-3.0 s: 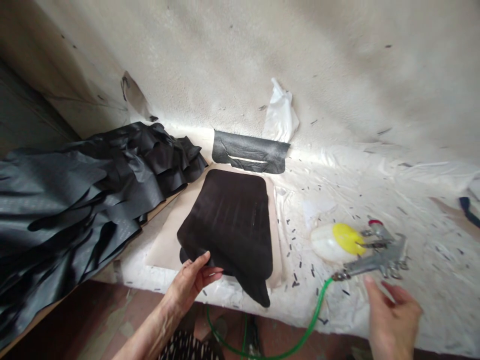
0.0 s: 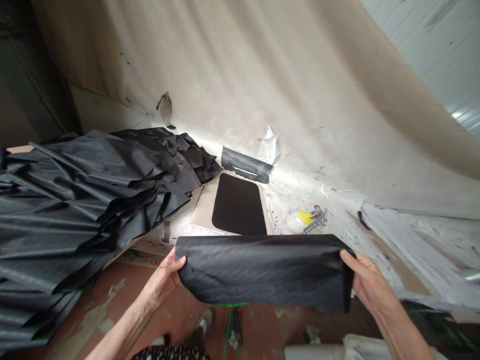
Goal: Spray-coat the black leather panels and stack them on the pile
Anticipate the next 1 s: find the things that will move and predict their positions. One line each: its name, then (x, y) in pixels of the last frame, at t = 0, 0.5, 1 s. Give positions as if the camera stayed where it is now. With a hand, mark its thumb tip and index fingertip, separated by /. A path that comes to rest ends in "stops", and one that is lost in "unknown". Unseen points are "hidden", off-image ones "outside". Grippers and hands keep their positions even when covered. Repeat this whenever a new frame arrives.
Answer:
black leather sheet: (264, 270) (260, 310) (263, 340)
left hand: (189, 257)/(190, 239) (183, 276)/(184, 255) (192, 330)/(193, 312)
right hand: (340, 249)/(334, 241) (319, 289)/(315, 270) (313, 320)/(304, 294)

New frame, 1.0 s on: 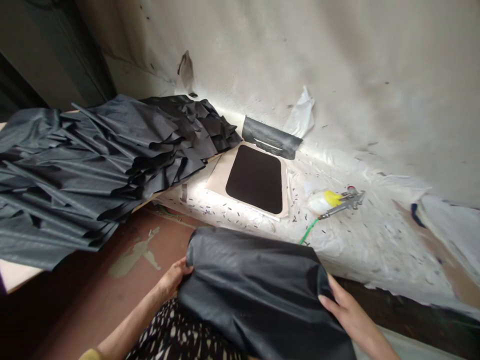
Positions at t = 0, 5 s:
left hand: (197, 271)/(200, 258) (247, 229)/(252, 228)
right hand: (315, 293)/(311, 270) (341, 217)/(350, 217)

